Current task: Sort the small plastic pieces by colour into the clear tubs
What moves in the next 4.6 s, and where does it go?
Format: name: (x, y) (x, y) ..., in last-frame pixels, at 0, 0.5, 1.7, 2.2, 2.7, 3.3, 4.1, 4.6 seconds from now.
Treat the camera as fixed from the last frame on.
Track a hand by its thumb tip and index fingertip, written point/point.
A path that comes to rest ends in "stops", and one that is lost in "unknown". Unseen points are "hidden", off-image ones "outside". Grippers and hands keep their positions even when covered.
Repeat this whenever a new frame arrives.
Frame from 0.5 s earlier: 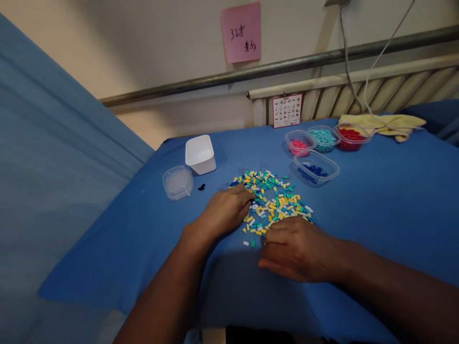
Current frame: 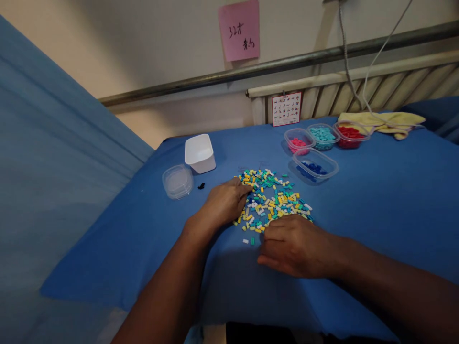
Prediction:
small dark blue plastic piece: (249, 201) (249, 201) (249, 201) (249, 201) (253, 200) (293, 172) hidden hidden
left hand: (246, 195)/(253, 192) (248, 196)/(251, 197) (233, 186)/(235, 187) (228, 219)/(233, 217) (250, 204)/(253, 211) (296, 174)/(293, 176) (259, 202)/(253, 207) (243, 186)/(242, 186)
right hand: (260, 264)/(274, 258) (262, 263)/(274, 259) (286, 195)/(295, 211) (292, 185)/(290, 202) (300, 197)/(306, 216) (294, 226)/(312, 239) unknown

